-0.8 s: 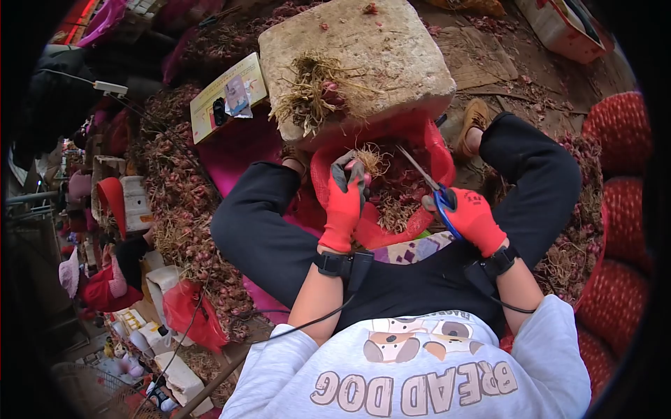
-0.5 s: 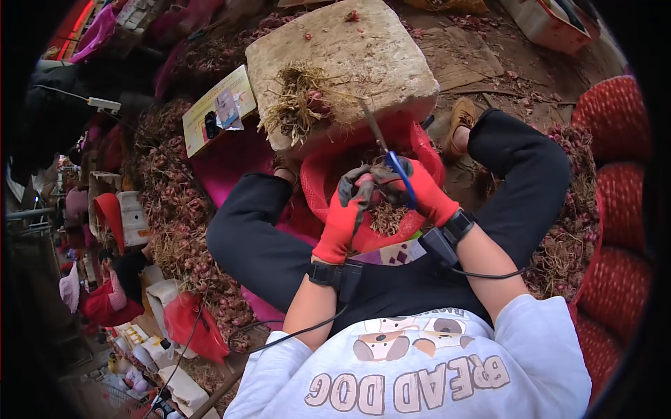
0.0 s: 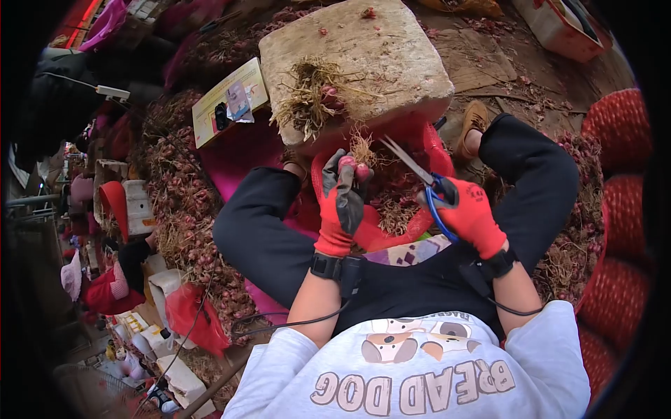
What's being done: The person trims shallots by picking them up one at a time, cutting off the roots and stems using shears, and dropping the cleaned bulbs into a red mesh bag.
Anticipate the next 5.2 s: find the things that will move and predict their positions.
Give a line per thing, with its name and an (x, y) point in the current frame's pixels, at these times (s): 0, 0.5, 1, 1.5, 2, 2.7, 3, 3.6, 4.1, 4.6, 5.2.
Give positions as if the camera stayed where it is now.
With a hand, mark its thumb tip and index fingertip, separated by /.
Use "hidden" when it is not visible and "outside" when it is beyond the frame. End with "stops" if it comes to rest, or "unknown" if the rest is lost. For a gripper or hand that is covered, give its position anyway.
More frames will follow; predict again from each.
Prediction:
blue-handled shears: (431, 183) (425, 199) (431, 199) (435, 200) (438, 202) (434, 209) (441, 208) (409, 153) (426, 139) (406, 162) (428, 145)
pink shallot cluster: (355, 167) (366, 171) (372, 172) (379, 177) (374, 173) (375, 173) (368, 179) (372, 189) (408, 165) (402, 198) (391, 191)
left hand: (345, 168)/(343, 153) (353, 172)/(356, 155) (361, 171)/(360, 157) (370, 175)/(374, 161) (367, 174)/(364, 156) (380, 180)/(371, 158) (368, 181)/(363, 163) (354, 179)/(369, 180) (374, 192)/(367, 164) (389, 192)/(394, 184) (379, 188)/(387, 168)
right hand: (423, 201)/(435, 194) (424, 220)/(435, 201) (431, 217)/(441, 202) (437, 218)/(446, 198) (434, 221)/(446, 212) (428, 227)/(440, 222) (441, 220)/(456, 213) (400, 178)/(397, 170) (424, 161)/(410, 162) (407, 175)/(398, 177) (416, 177)/(412, 156)

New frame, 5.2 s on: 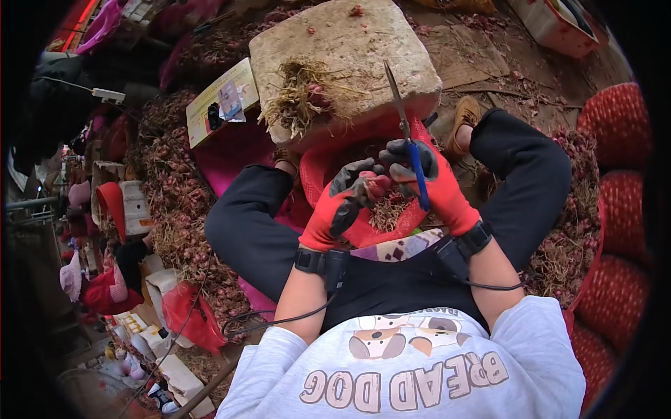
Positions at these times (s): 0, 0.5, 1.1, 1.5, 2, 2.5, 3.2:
blue-handled shears: (408, 138) (390, 166) (382, 169) (394, 169) (429, 136) (400, 153) (401, 156)
pink shallot cluster: (374, 185) (372, 199) (382, 213) (368, 204) (374, 182) (369, 178) (376, 177)
left hand: (361, 183)/(371, 163) (368, 181)/(382, 183) (373, 192)/(390, 198) (363, 186)/(381, 184) (370, 180)/(372, 173) (351, 178)/(363, 174) (384, 195)/(374, 183)
right hand: (396, 171)/(394, 150) (384, 199)/(384, 179) (389, 183)/(389, 163) (386, 199)/(385, 178) (413, 163)/(415, 154) (395, 177)/(395, 166) (389, 178)/(392, 165)

